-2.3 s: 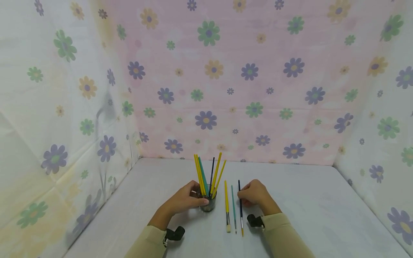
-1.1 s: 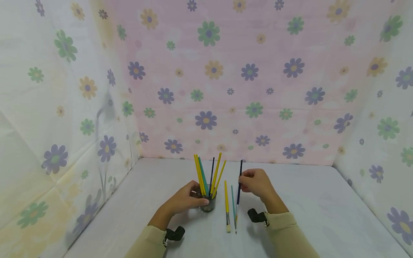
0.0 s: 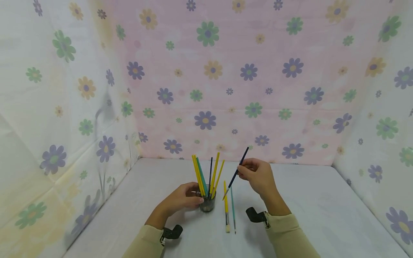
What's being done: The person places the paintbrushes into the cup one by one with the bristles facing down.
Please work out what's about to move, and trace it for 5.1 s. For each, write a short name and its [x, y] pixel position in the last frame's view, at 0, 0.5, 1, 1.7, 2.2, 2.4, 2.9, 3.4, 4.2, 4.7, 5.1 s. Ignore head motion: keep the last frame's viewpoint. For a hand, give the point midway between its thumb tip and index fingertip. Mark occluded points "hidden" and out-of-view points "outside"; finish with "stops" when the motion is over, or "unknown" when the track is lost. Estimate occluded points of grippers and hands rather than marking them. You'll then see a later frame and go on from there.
dark blue paintbrush: [236, 174] [229, 172] [223, 177] [219, 182] [218, 184] [218, 184] [218, 183] [219, 183] [216, 181] stops
right hand: [234, 166] [229, 166] [222, 171] [215, 179] [214, 182] [214, 183] [214, 183] [215, 182] [222, 184] [228, 192] [229, 198]

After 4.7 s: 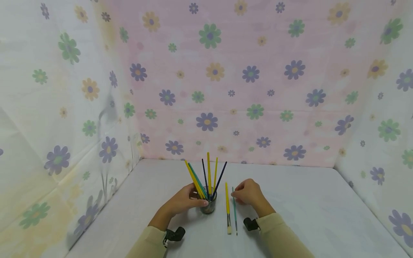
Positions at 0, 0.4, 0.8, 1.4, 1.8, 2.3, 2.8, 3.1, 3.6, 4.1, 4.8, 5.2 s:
thin teal paintbrush: [235, 211] [235, 211] [234, 211] [237, 211] [242, 210] [241, 204] [236, 194] [233, 188] [229, 175] [222, 175] [214, 185] [210, 189]
right hand: [230, 193] [230, 199] [230, 201] [232, 200] [236, 198] [237, 190] [231, 180] [230, 176] [227, 166] [221, 167] [210, 179] [206, 185]

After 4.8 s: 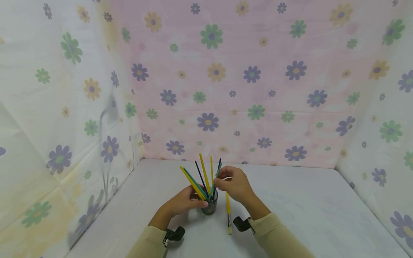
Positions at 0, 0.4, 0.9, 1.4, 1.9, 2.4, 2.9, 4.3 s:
thin teal paintbrush: [215, 185] [211, 189] [209, 191] [219, 194] [221, 192] [220, 187] [217, 180] [217, 180]
right hand: [211, 179] [206, 185] [204, 188] [209, 190] [215, 185] [218, 180] [221, 180] [226, 199]

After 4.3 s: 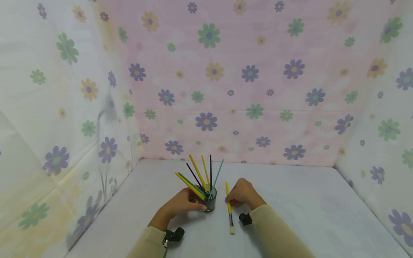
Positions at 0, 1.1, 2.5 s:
yellow flat paintbrush: [230, 208] [241, 195] [223, 181]
right hand: [225, 199] [237, 184] [219, 177]

